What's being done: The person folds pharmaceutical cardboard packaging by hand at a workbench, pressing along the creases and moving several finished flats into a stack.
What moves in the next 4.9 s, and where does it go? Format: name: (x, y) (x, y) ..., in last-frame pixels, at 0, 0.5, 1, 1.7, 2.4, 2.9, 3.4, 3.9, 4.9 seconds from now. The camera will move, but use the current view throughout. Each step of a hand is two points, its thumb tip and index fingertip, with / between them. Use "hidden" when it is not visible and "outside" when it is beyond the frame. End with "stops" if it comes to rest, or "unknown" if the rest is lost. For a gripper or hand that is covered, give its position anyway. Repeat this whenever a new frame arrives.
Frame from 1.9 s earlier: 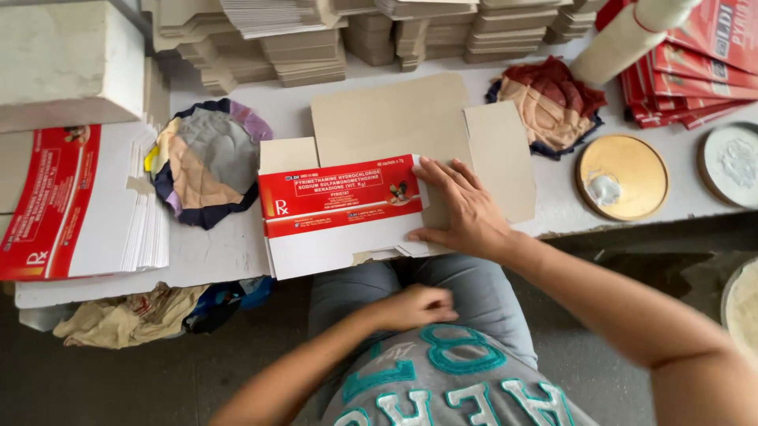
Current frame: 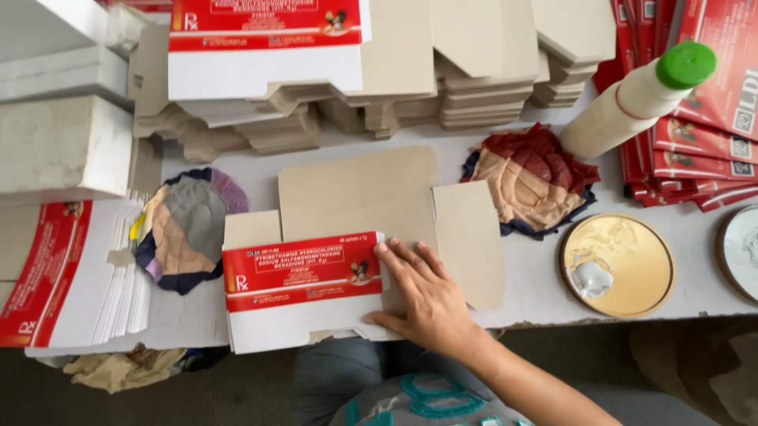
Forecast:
red and white carton flat: (361, 243) (369, 237) (359, 236) (361, 237) (350, 233) (363, 226) (354, 227) (354, 232) (347, 230)
right hand: (369, 321)/(384, 245) (374, 319)/(384, 243) (372, 316)/(380, 242) (375, 312)/(385, 242) (366, 309)/(382, 231) (375, 307)/(393, 228) (367, 305)/(384, 227) (371, 317)/(385, 232) (557, 285)/(588, 261)

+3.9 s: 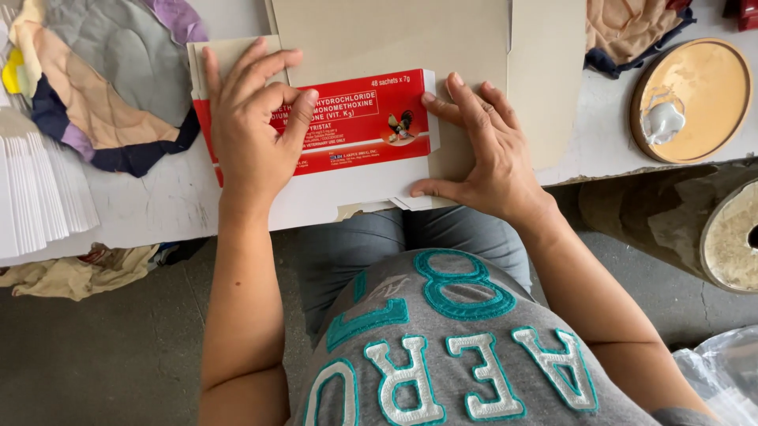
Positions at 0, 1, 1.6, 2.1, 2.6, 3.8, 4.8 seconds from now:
red and white carton flat: (394, 85) (377, 84) (377, 86) (392, 91) (393, 93) (391, 93) (372, 93)
left hand: (313, 87)/(300, 105) (403, 72)/(391, 66) (411, 72)/(396, 64) (417, 80)/(405, 70) (414, 85)/(408, 73) (406, 81)/(398, 73) (386, 82)/(400, 82)
right hand: (411, 203)/(456, 81) (617, 153)/(669, 122) (616, 153)/(660, 123) (576, 137)/(601, 118) (453, 111)/(431, 79) (519, 153)/(519, 117) (401, 185)/(453, 62)

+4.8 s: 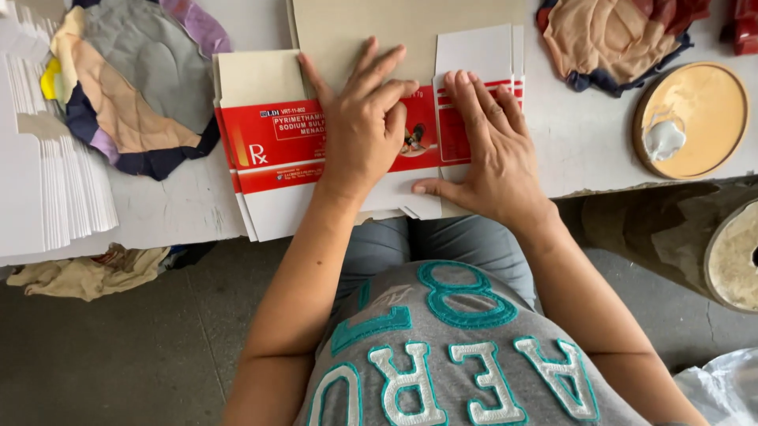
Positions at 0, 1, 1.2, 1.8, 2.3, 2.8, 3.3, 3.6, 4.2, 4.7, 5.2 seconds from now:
red and white carton flat: hidden hidden outside outside outside outside (392, 95) (391, 106) (396, 109) (400, 107) (399, 95)
left hand: (398, 95)/(411, 95) (427, 117)/(427, 59) (440, 139)/(431, 76) (453, 163)/(436, 79) (456, 164)/(439, 79) (453, 166)/(439, 83) (404, 138)/(382, 77) (296, 111)/(281, 61) (264, 101)/(244, 59) (301, 114)/(272, 69) (305, 111)/(287, 100)
right hand: (412, 192)/(464, 76) (452, 134)/(458, 75) (451, 137)/(458, 80) (455, 127)/(468, 42) outside outside (428, 218)/(431, 133) (432, 168)/(456, 86) (420, 178)/(448, 95) (420, 178)/(446, 97) (426, 167)/(454, 90)

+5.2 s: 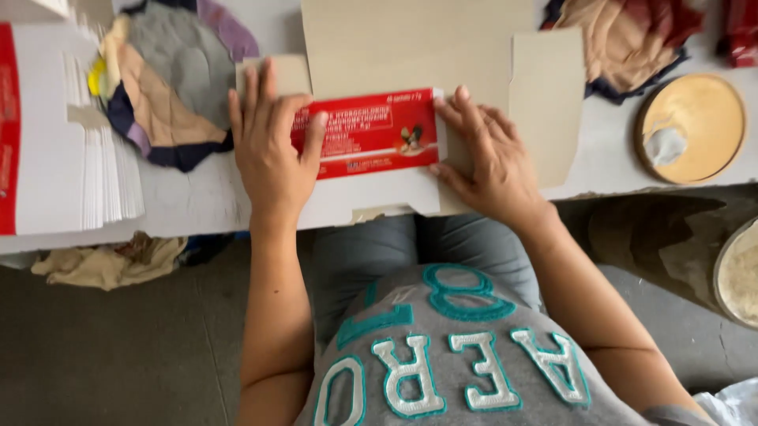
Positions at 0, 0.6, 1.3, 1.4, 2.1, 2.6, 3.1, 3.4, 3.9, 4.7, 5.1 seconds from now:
left hand: (321, 113)/(305, 103) (340, 122)/(310, 106) (408, 110)/(403, 85) (428, 107)/(417, 87) (431, 110)/(418, 93) (431, 111)/(418, 90) (433, 107)/(418, 91) (433, 106)/(418, 90) (435, 105)/(418, 91) (429, 108)/(418, 92) (427, 108)/(418, 89)
right hand: (433, 168)/(459, 94) (422, 199)/(469, 87) (418, 197)/(464, 89) (420, 196)/(466, 88) (568, 166)/(663, 109) (633, 172)/(722, 131) (647, 175)/(718, 139) (644, 172)/(696, 145) (635, 176)/(668, 155) (468, 138)/(456, 106) (460, 128)/(441, 97)

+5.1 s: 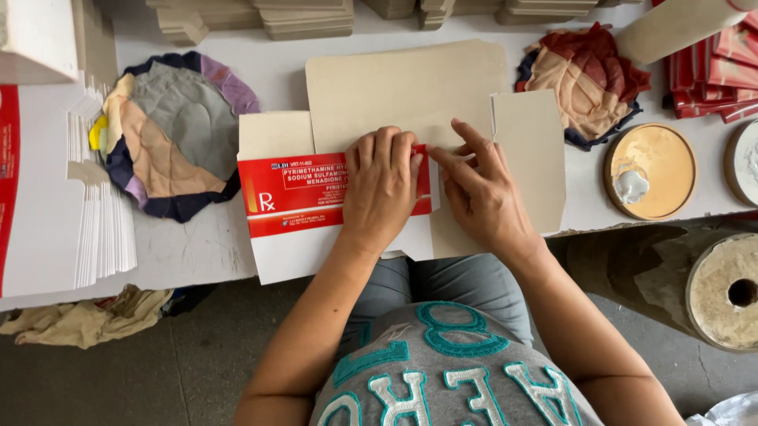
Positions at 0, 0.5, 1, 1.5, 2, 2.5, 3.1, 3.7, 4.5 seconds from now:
red and white carton flat: (403, 154) (400, 155) (400, 156) (401, 155) (399, 156) (403, 158) (403, 156) (387, 159) (388, 156)
right hand: (451, 174)/(433, 148) (460, 231)/(437, 210) (460, 210)/(443, 185) (451, 179)/(433, 155) (457, 245)/(458, 207) (546, 190)/(600, 146) (527, 198)/(569, 150) (442, 187)/(448, 138) (402, 234)/(445, 133)

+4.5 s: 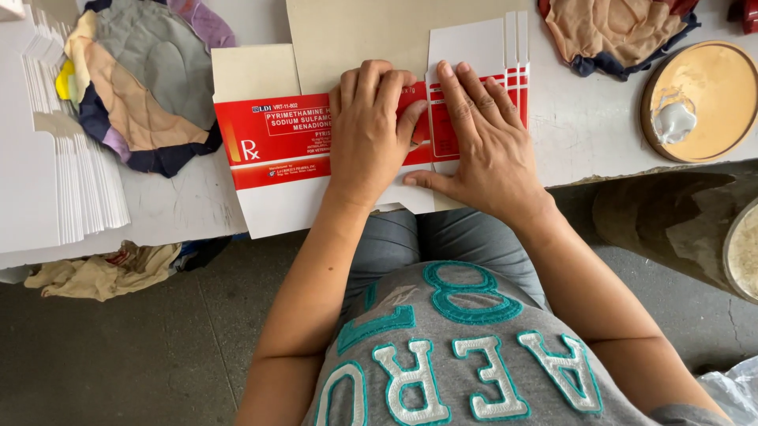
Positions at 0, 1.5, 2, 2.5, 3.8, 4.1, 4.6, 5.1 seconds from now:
red and white carton flat: hidden outside (392, 86) (408, 93) (397, 94) stops
left hand: (428, 104)/(409, 84) (449, 171)/(429, 76) (392, 171)/(378, 122) (219, 100)/(210, 54) (403, 96)/(393, 81) (404, 97)/(394, 78) (403, 96)/(392, 84) (401, 94)/(390, 85)
right hand: (402, 189)/(449, 70) outside (448, 179)/(453, 105) (433, 170)/(462, 84) (430, 141)/(433, 79) (421, 142)/(427, 82) (426, 199)/(429, 141) (427, 211)/(431, 163)

